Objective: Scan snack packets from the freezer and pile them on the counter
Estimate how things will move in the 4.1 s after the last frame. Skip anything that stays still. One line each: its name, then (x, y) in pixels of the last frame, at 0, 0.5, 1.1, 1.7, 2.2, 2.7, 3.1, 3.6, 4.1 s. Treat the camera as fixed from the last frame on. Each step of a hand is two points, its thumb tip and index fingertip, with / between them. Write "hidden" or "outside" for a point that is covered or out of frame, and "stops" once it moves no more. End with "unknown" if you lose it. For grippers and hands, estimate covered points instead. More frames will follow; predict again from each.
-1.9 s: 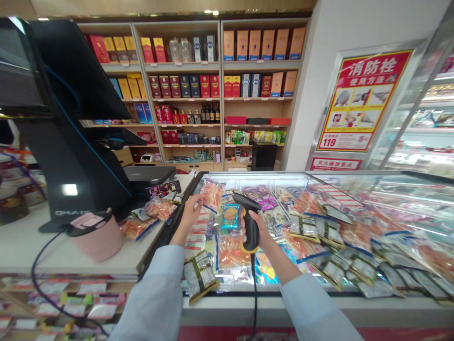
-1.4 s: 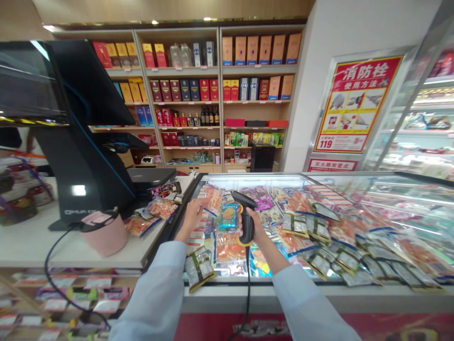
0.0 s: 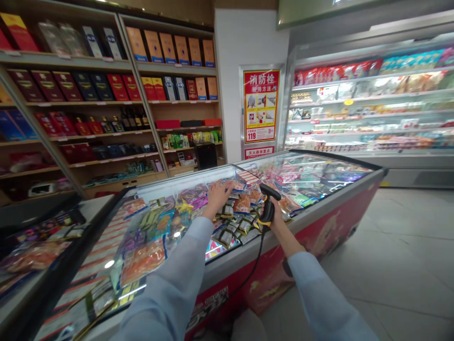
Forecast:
black and yellow barcode scanner: (268, 205) (269, 205) (198, 202) (166, 220) (165, 222) (161, 229) (162, 230) (183, 202) hidden
orange snack packet with blue edge: (37, 258) (37, 258) (37, 258) (41, 253) (95, 225) (119, 223) (121, 225) (148, 206) (212, 207)
left hand: (232, 187)/(230, 182) (229, 187)/(225, 178) (88, 212)/(82, 202) (64, 252)/(15, 253) (101, 233)/(78, 218) (120, 237)/(113, 213) (121, 238)/(117, 214) (149, 219)/(142, 194) (220, 220)/(210, 197)
right hand: (271, 196)/(267, 202) (271, 196)/(266, 198) (198, 193)/(195, 196) (163, 212)/(162, 217) (161, 211)/(159, 218) (155, 219)/(155, 227) (155, 220)/(155, 226) (182, 192)/(178, 198) unknown

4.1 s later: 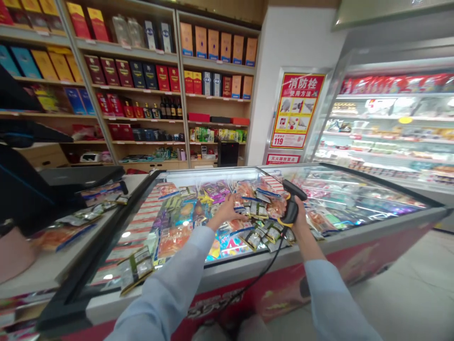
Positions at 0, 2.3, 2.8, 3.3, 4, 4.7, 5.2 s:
orange snack packet with blue edge: hidden (160, 194) (162, 194) (159, 201) (159, 213) (157, 199) (159, 199)
left hand: (247, 220)/(238, 195) (163, 203)/(163, 201) (160, 202)/(163, 207) (145, 196)/(146, 210) (165, 209)/(149, 199) (158, 206)/(152, 190) (157, 205)/(152, 189)

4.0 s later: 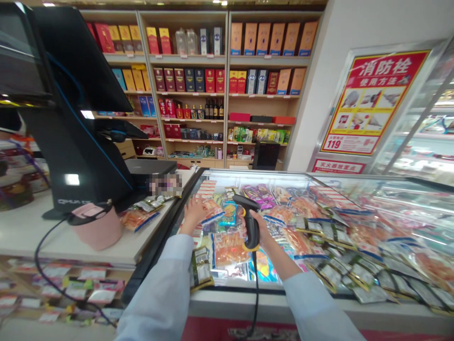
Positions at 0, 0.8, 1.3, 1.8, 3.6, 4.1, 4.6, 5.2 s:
black and yellow barcode scanner: (250, 223) (251, 224) (252, 223) (326, 227) (256, 214) stops
orange snack packet with blue edge: (208, 210) (209, 197) (210, 197) (275, 198) hidden hidden hidden hidden
green and silver snack packet: hidden hidden hidden hidden (229, 198) (228, 197) (230, 218) (228, 197)
left hand: (214, 208)/(200, 195) (209, 204)/(204, 187) (209, 203)/(205, 186) (276, 206)/(263, 180) (232, 199)/(229, 195) (233, 199)/(232, 200) (236, 207)/(228, 206) (226, 191)/(222, 193)
right hand: (250, 210)/(242, 215) (248, 212)/(242, 217) (251, 211)/(246, 217) (338, 218)/(327, 223) (258, 202)/(252, 209) stops

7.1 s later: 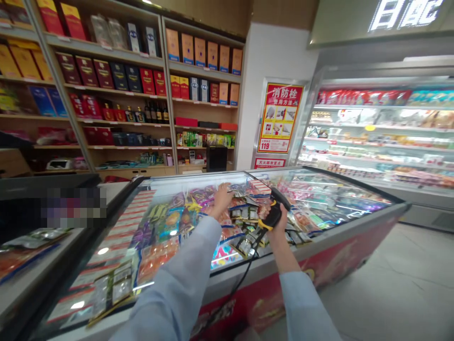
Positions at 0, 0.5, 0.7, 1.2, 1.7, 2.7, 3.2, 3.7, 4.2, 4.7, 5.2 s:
black and yellow barcode scanner: (275, 209) (274, 212) (264, 210) (196, 226) (176, 230) (167, 233) (166, 236) (167, 236) (219, 202) (271, 216) (270, 217)
orange snack packet with blue edge: (157, 259) (157, 259) (157, 259) (157, 259) (160, 237) (128, 205) (130, 206) (132, 208) (178, 185) (224, 202) (224, 203)
left hand: (232, 191)/(230, 185) (232, 192)/(233, 187) (209, 182)/(213, 177) (146, 230)/(143, 223) (153, 252)/(155, 233) (139, 218)/(129, 200) (139, 218)/(129, 200) (140, 219)/(130, 202) (178, 200)/(176, 176) (223, 207)/(221, 196) (227, 213)/(222, 197)
right hand: (280, 203)/(272, 204) (279, 205)/(271, 208) (269, 203)/(262, 205) (199, 215)/(195, 220) (173, 219)/(175, 226) (160, 223)/(161, 229) (158, 226)/(159, 232) (161, 225)/(161, 232) (220, 191)/(213, 195) (276, 207)/(269, 210) (274, 211)/(268, 213)

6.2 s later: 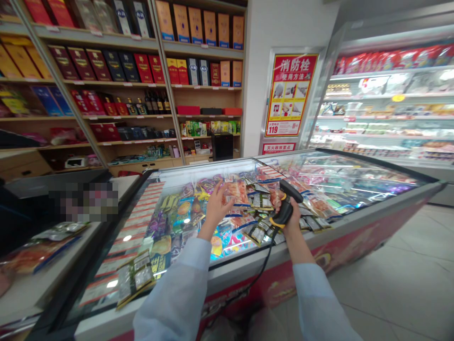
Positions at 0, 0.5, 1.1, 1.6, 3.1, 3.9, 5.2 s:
black and yellow barcode scanner: (286, 205) (286, 205) (286, 205) (288, 202) (177, 216) (178, 214) (173, 216)
orange snack packet with blue edge: (236, 193) (243, 205) (245, 203) (245, 204) (230, 203) stops
green and silver snack packet: hidden hidden hidden hidden (89, 209) (91, 199) (133, 196)
left hand: (234, 198)/(230, 184) (241, 209)/(240, 192) (241, 206)/(240, 193) (233, 201)/(232, 189) (105, 207)/(106, 207) (106, 214)/(105, 202) (133, 203)/(126, 205)
right hand: (291, 197)/(282, 198) (291, 197)/(283, 198) (291, 197)/(282, 197) (294, 194)/(283, 194) (175, 205)/(173, 212) (174, 203)/(171, 208) (169, 207)/(169, 213)

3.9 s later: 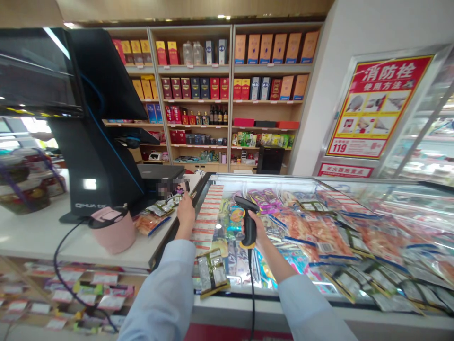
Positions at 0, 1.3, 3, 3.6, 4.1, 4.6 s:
black and yellow barcode scanner: (249, 222) (247, 223) (372, 243) (368, 258) (367, 256) (323, 234)
green and silver snack packet: (184, 189) (212, 194) (283, 218) (296, 232) (288, 232) (286, 247)
left hand: (188, 202)/(187, 192) (207, 199)/(203, 200) (283, 230)/(272, 222) (298, 242)/(291, 230) (289, 238)/(280, 223) (237, 193)/(232, 185)
right hand: (248, 210)/(242, 214) (245, 213)/(241, 218) (385, 232)/(366, 235) (374, 249)/(356, 248) (371, 246)/(359, 246) (325, 224)/(317, 226)

